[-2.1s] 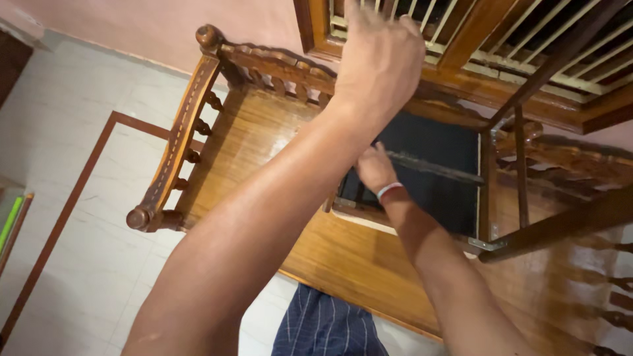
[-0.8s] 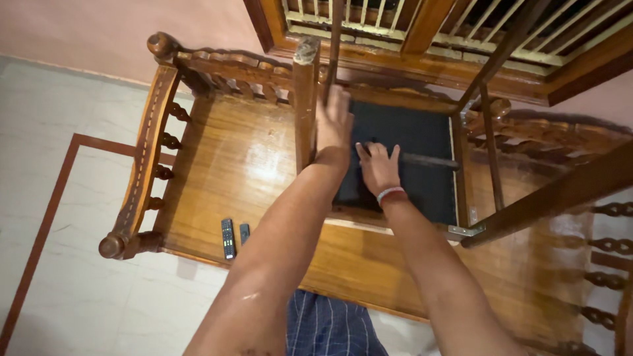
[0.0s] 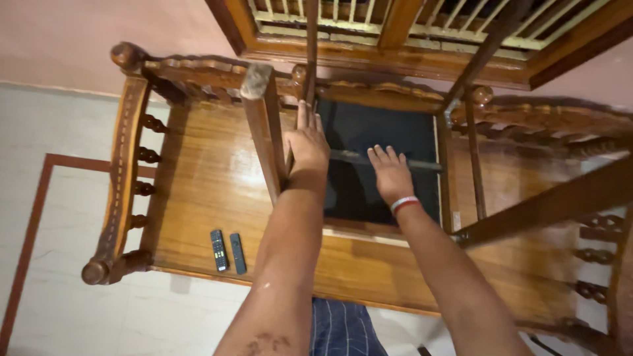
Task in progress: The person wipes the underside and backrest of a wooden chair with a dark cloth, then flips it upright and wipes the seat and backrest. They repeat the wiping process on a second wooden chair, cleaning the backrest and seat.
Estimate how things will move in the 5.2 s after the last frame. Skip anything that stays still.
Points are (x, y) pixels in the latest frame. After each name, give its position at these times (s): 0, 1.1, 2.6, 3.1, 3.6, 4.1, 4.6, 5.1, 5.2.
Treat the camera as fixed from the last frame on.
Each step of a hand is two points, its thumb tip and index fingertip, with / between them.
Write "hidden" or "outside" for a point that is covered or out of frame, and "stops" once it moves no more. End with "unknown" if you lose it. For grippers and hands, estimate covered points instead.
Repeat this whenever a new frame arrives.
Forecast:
dark cloth: (386, 153) (445, 116) (453, 142) (376, 150) (395, 152) (424, 157) (448, 136) (445, 108) (442, 103)
left hand: (317, 132)/(317, 109) (321, 130)/(323, 105) (350, 155)/(344, 134) (350, 154)/(348, 130) (361, 162)/(346, 129) (362, 163)/(346, 129) unknown
right hand: (382, 169)/(372, 148) (430, 132)/(441, 115) (437, 163)/(442, 146) (371, 164)/(370, 146) (383, 167)/(388, 146) (417, 167)/(412, 154) (436, 153)/(449, 142) (442, 123)/(443, 111) (438, 113)/(447, 94)

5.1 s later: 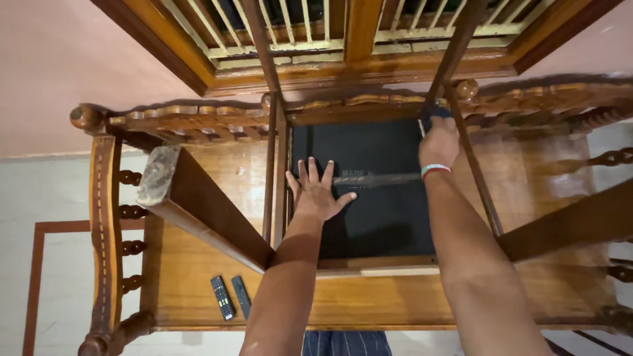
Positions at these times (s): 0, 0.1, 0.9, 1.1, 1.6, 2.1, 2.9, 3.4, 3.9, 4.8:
dark cloth: (434, 117) (431, 113) (395, 109) (403, 110) (307, 119) (402, 114) outside (477, 13) (461, 30) (474, 146)
right hand: (435, 133)/(433, 119) (428, 125)/(434, 103) (397, 117)/(397, 106) (403, 112)/(405, 101) (315, 126)/(310, 110) (411, 113)/(411, 103) (497, 11)/outside (483, 30)/(497, 10) (452, 63)/(461, 29) (457, 167)/(461, 163)

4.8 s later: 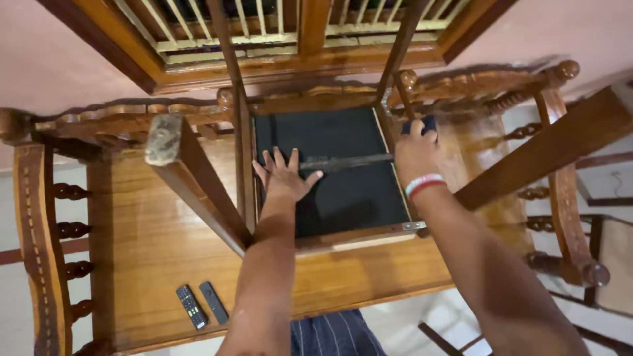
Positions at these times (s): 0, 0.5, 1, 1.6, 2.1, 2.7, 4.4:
wooden chair with beige cushioned seat: (324, 164) (324, 164) (324, 164) (324, 164) (332, 162) (345, 160) (342, 161)
dark cloth: (419, 127) (422, 130) (413, 120) (406, 112) (412, 109) (541, 88) (509, 106)
left hand: (319, 173)/(292, 148) (315, 172)/(292, 143) (319, 171)/(292, 142) (314, 142)/(300, 79) (272, 87)/(243, 48) (307, 63)/(285, 59) (340, 128)/(331, 64)
right hand: (407, 147)/(410, 143) (408, 149)/(410, 140) (408, 140)/(406, 131) (401, 129)/(400, 124) (403, 127)/(404, 126) (540, 111)/(546, 77) (501, 128)/(499, 105)

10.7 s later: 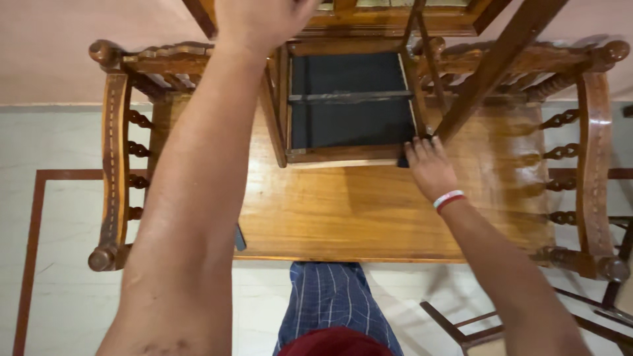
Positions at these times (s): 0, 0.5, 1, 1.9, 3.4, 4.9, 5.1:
wooden chair with beige cushioned seat: hidden hidden (377, 102) (495, 70) (445, 89) (501, 55) (480, 84)
dark cloth: (409, 154) (472, 141) (476, 118) (435, 137) hidden hidden (431, 151)
right hand: (417, 161)/(410, 140) (478, 143)/(479, 120) (477, 124)/(491, 97) (428, 135)/(421, 121) (411, 92)/(405, 86) (421, 114)/(410, 106) (435, 137)/(425, 133)

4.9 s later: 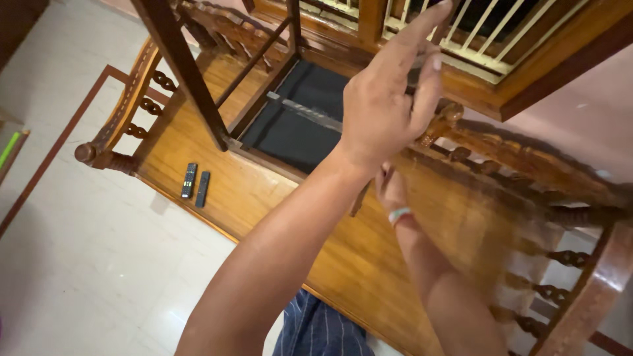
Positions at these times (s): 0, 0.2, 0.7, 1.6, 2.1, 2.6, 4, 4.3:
wooden chair with beige cushioned seat: (312, 117) (315, 141) (270, 124) (257, 149) (307, 161) (355, 176) (257, 113) (232, 109)
dark cloth: hidden (375, 207) (337, 184) (363, 149) (402, 153) (413, 158) hidden hidden
left hand: (434, 59)/(433, 18) (452, 69)/(447, 39) (329, 72)/(334, 65) outside (126, 57)/(137, 50) (356, 225)/(355, 163) (173, 86)/(192, 65) (151, 81)/(161, 74)
right hand: (376, 166)/(372, 154) (384, 196)/(379, 188) (334, 157)/(327, 156) (361, 144)/(366, 145) (382, 144)/(396, 146) (387, 153)/(418, 150) (320, 179)/(316, 168) (299, 155)/(298, 156)

